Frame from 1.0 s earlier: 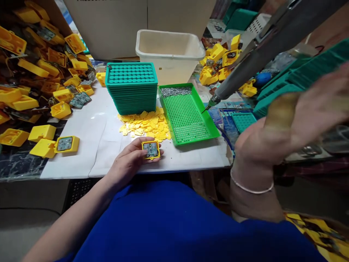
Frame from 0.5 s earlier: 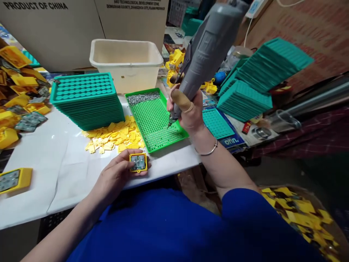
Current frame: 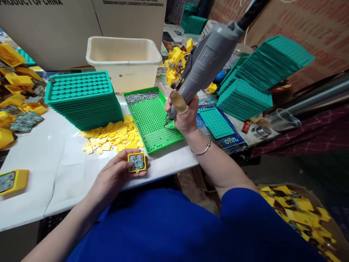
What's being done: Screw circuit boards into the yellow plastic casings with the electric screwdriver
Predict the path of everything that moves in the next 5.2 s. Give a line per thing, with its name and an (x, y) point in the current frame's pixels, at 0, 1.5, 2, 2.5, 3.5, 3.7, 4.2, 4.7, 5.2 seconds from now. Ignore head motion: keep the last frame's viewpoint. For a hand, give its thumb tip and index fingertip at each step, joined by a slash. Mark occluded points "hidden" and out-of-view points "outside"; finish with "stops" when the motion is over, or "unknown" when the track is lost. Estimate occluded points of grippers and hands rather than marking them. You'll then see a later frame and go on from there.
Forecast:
grey electric screwdriver: (201, 67) (190, 81) (197, 63) (192, 59) stops
yellow plastic casing: (136, 162) (137, 162) (137, 162) (103, 168) (98, 172) (105, 169) (102, 169) stops
empty teal battery tray: (80, 86) (80, 86) (80, 86) (80, 86) (80, 86) (80, 86) (68, 92) (65, 90) (307, 25)
left hand: (134, 161)/(140, 152) (136, 162)/(140, 152) (137, 162)/(139, 152) (103, 163)/(111, 159) (110, 177)/(101, 159) (114, 176)/(107, 159) (108, 177)/(104, 159) (106, 179)/(102, 160) (109, 173)/(104, 155)
right hand: (170, 91)/(169, 97) (125, 142)/(128, 139) (123, 137)/(127, 138) unknown

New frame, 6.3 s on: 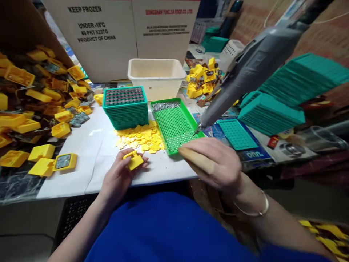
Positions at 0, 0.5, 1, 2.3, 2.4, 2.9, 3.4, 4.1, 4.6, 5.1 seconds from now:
yellow plastic casing: (133, 160) (135, 158) (136, 157) (134, 161) (134, 162) (116, 169) (126, 165) (139, 164) (145, 167) (146, 166)
yellow battery cover: hidden hidden hidden hidden hidden (148, 145) (141, 152) (145, 161) (146, 165) (146, 162)
left hand: (133, 155)/(134, 151) (137, 159)/(135, 150) (140, 165)/(133, 149) (141, 168)/(138, 153) (140, 168)/(139, 154) (119, 163)/(122, 159) (128, 161)/(129, 156) (140, 160)/(143, 155) (148, 171)/(151, 162) (153, 162)/(152, 160)
right hand: (192, 161)/(177, 158) (140, 99)/(144, 101) (133, 144)/(134, 143) (137, 161)/(138, 160) (136, 161)/(139, 160) (146, 144)/(145, 146) (139, 156)/(139, 154) (147, 159)/(143, 160) (145, 165)/(145, 158) (192, 132)/(214, 105)

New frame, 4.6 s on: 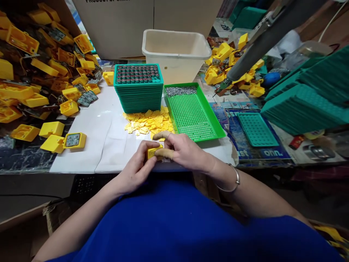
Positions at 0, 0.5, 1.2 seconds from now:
grey electric screwdriver: (264, 42) (264, 42) (270, 54)
yellow plastic casing: (154, 153) (156, 152) (170, 149)
yellow battery cover: (155, 151) (156, 148) (171, 145)
left hand: (158, 157)/(162, 149) (163, 149)/(162, 147) (182, 145)/(176, 148)
right hand: (154, 151)/(154, 144) (222, 116)/(260, 83) (221, 84)/(221, 85)

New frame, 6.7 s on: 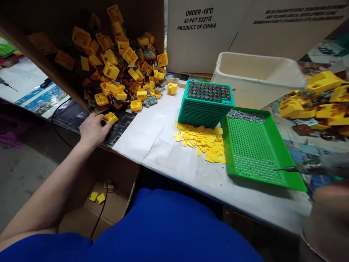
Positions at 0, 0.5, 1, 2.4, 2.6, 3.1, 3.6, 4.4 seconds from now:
yellow plastic casing: (111, 118) (155, 153) (153, 151) (187, 164) (191, 161) (193, 157) (196, 171) (200, 154)
left hand: (114, 122)/(110, 123) (150, 160)/(152, 155) (149, 158)/(152, 151) (194, 175)/(186, 158) (200, 174)/(192, 156) (204, 166)/(195, 150) (199, 171)/(203, 160) (205, 154)/(198, 146)

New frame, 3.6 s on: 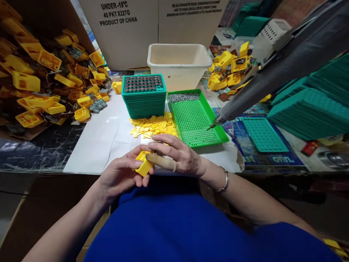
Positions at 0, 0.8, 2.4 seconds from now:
yellow plastic casing: (144, 164) (146, 147) (158, 151)
left hand: (144, 163)/(151, 151) (149, 145)/(146, 139) (158, 151)/(162, 142)
right hand: (158, 163)/(148, 159) (157, 169)/(150, 156) (290, 90)/(272, 84)

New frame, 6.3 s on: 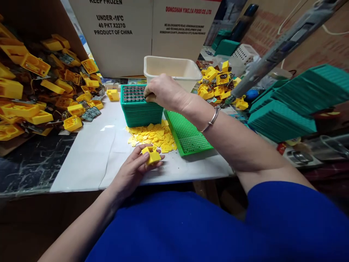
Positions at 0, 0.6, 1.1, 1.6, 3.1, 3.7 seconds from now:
yellow plastic casing: (151, 155) (152, 162) (144, 161) (143, 161) (136, 177) (136, 167)
yellow battery cover: hidden hidden hidden hidden (136, 141) (144, 161)
left hand: (151, 152)/(152, 147) (153, 163)/(151, 151) (148, 170)/(141, 151) (155, 169)/(141, 149) (138, 170)/(141, 167) (137, 163)/(138, 157)

